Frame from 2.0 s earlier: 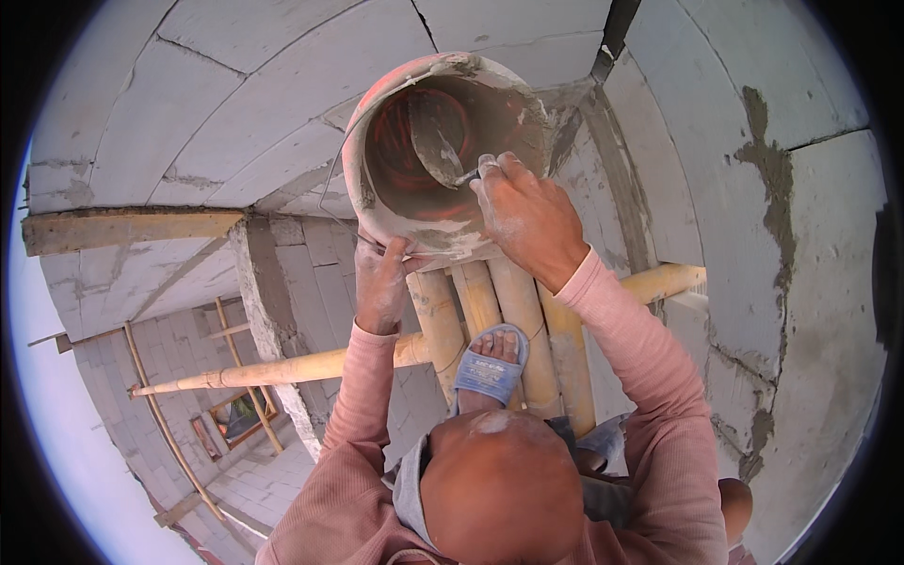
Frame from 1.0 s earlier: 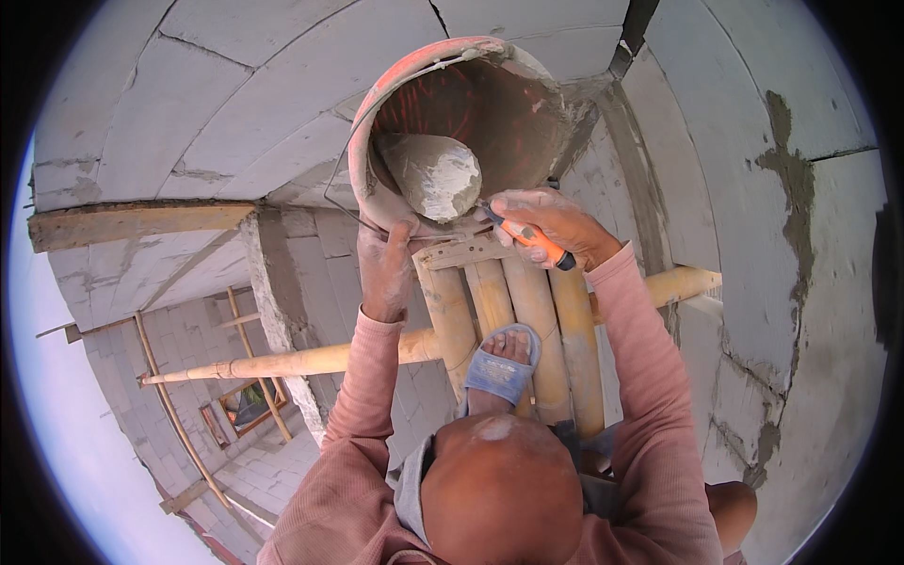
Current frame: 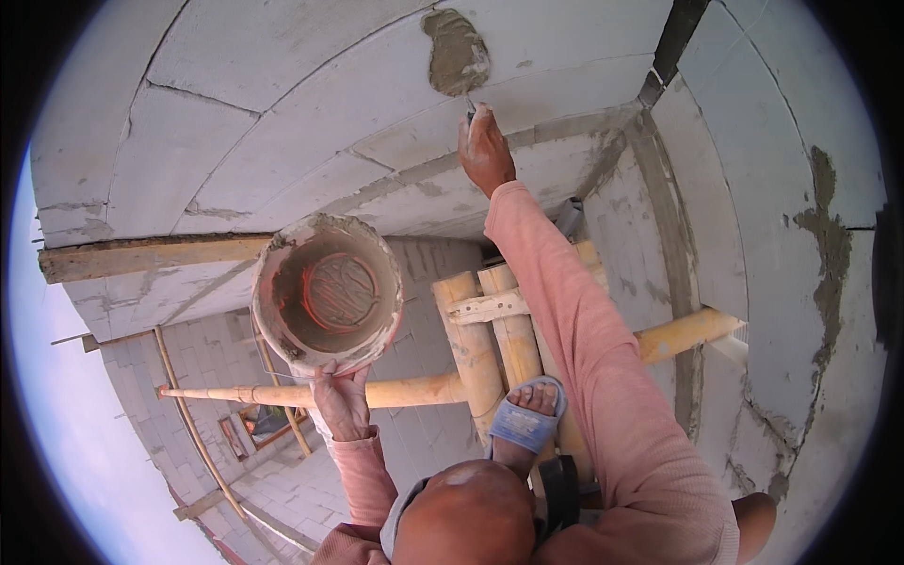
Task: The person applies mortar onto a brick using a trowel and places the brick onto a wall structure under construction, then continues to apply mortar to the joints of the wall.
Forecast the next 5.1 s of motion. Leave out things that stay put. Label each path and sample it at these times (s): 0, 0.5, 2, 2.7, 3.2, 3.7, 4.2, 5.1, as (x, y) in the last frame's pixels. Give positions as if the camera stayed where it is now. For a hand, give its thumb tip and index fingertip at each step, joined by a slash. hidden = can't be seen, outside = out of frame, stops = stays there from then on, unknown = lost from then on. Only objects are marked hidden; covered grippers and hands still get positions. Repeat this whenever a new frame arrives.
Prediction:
orange mortar bucket: (328, 294) (355, 264) (484, 231) (516, 237) (510, 243) (511, 242) (513, 233) (380, 245)
trowel with orange and black handle: (462, 73) (492, 126) (531, 238) (556, 259) (562, 227) (531, 264) (545, 278) (570, 94)
left hand: (333, 361)/(324, 340) (351, 336)/(340, 313) (444, 296)/(431, 261) (457, 304)/(448, 277) (452, 306)/(444, 279) (448, 307)/(443, 274) (445, 320)/(436, 280) (364, 317)/(350, 293)
right hand: (465, 124)/(479, 108) (526, 165)/(536, 151) (553, 295)/(550, 272) (588, 315)/(590, 292) (586, 313)/(591, 300) (579, 309)/(576, 284) (597, 293)/(586, 266) (601, 145)/(609, 117)

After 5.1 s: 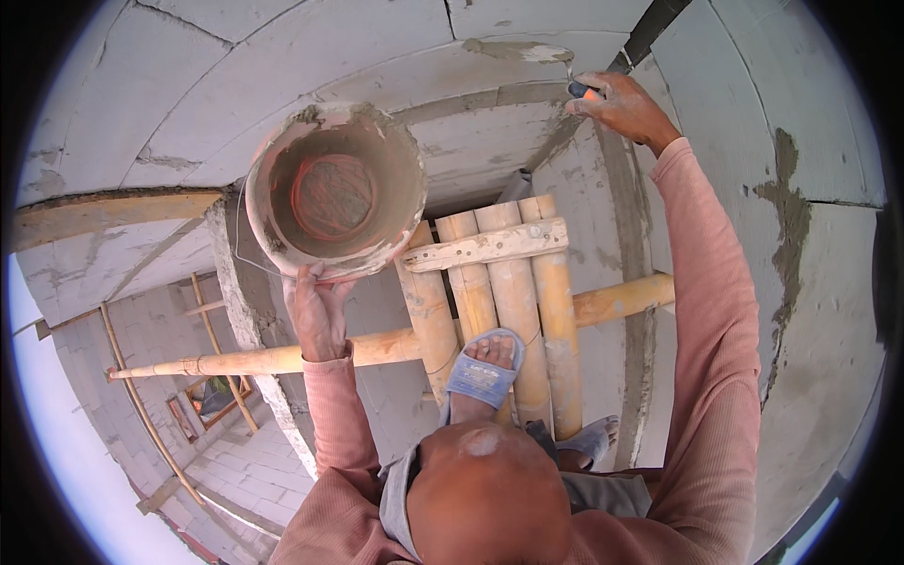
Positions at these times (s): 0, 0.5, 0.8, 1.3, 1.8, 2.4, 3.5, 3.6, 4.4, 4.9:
orange mortar bucket: (336, 191) (334, 204) (344, 197) (381, 172) (435, 193) (404, 178) (409, 179) (409, 179) (416, 182) (307, 197)
trowel with orange and black handle: (544, 56) (497, 11) (534, 44) (611, 133) (460, 221) (475, 218) (500, 280) (502, 285) (471, 274) (515, 51)
left hand: (317, 266)/(301, 242) (314, 277)/(305, 259) (320, 270)/(308, 247) (342, 246)/(328, 220) (383, 268)/(366, 240) (362, 222)/(348, 203) (342, 248)/(353, 244) (341, 247)/(353, 242) (326, 195)/(338, 181) (264, 261)/(269, 254)
right hand: (569, 105)/(577, 83) (557, 17)/(563, 18) outside (635, 160)/(618, 133) (522, 249)/(501, 224) (534, 275)/(526, 239) (531, 311)/(522, 338) (535, 317)/(527, 343) (510, 302)/(521, 327) (526, 90)/(523, 112)

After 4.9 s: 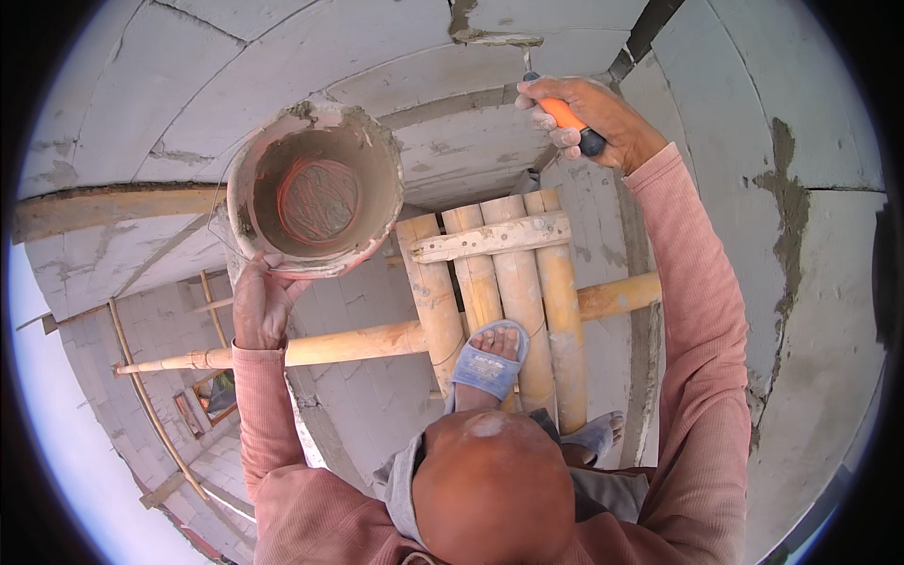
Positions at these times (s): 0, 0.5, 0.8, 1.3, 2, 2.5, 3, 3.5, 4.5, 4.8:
orange mortar bucket: (316, 189) (332, 222) (320, 237) (330, 245) (335, 262) (333, 265) (354, 220) (468, 202) (442, 204) (443, 208)
trowel with orange and black handle: (514, 48) outside (482, 36) (521, 108) (547, 1) (562, 17) (582, 39) (529, 206) (418, 261) (425, 261)
left hand: (273, 251)/(279, 244) (293, 284)/(298, 272) (286, 299)/(290, 287) (292, 309)/(296, 294) (302, 324)/(305, 312) (297, 327)/(301, 318) (296, 284)/(306, 268) (413, 165)/(396, 186) (341, 211)/(359, 182) (349, 225)/(359, 203)
right hand: (526, 84)/(523, 106) outside outside (563, 136)/(577, 109) (545, 19)/(558, 20) outside (627, 100)/(619, 81) (611, 235)/(608, 209) (453, 296)/(458, 283) (450, 296)/(447, 311)

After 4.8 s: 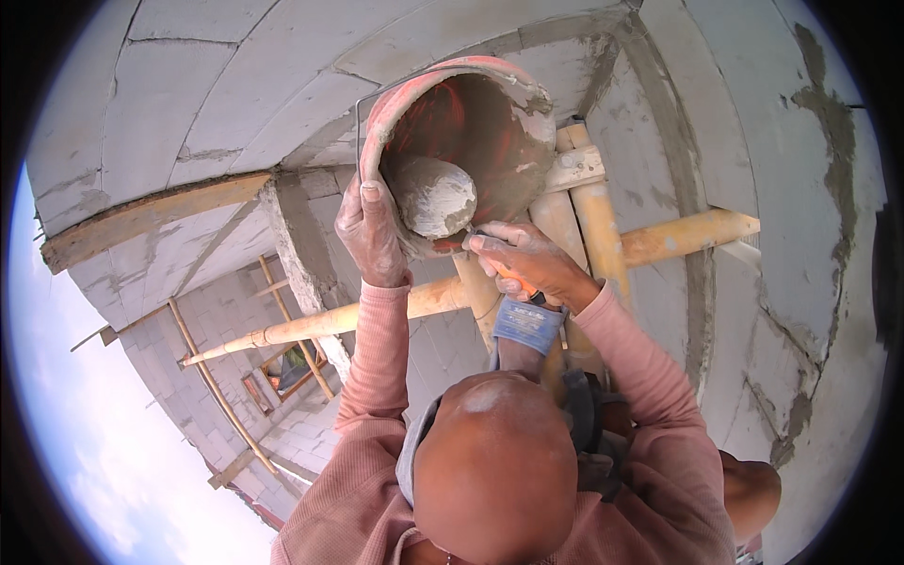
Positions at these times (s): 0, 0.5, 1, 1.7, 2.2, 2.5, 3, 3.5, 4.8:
orange mortar bucket: (456, 153) (361, 181) (372, 191) (367, 198) (352, 208) (397, 143) (457, 141) (452, 147) (467, 150)
trowel with orange and black handle: (445, 209) outside outside outside outside (525, 105) (503, 113) (467, 122) (497, 209)
left hand: (358, 181)/(371, 160) (280, 234)/(294, 209) (294, 243)/(305, 217) (317, 249)/(309, 236) (319, 270)/(302, 244) (348, 199)/(318, 169) (397, 202)/(374, 135) (378, 209)/(364, 143) (415, 224)/(402, 143)
right hand: (473, 243)/(475, 259) (556, 62)/(528, 48) outside outside (396, 35)/(417, 22) (606, 162)/(599, 152) (521, 193)/(523, 157) (507, 187)/(508, 156) (570, 220)/(553, 195)

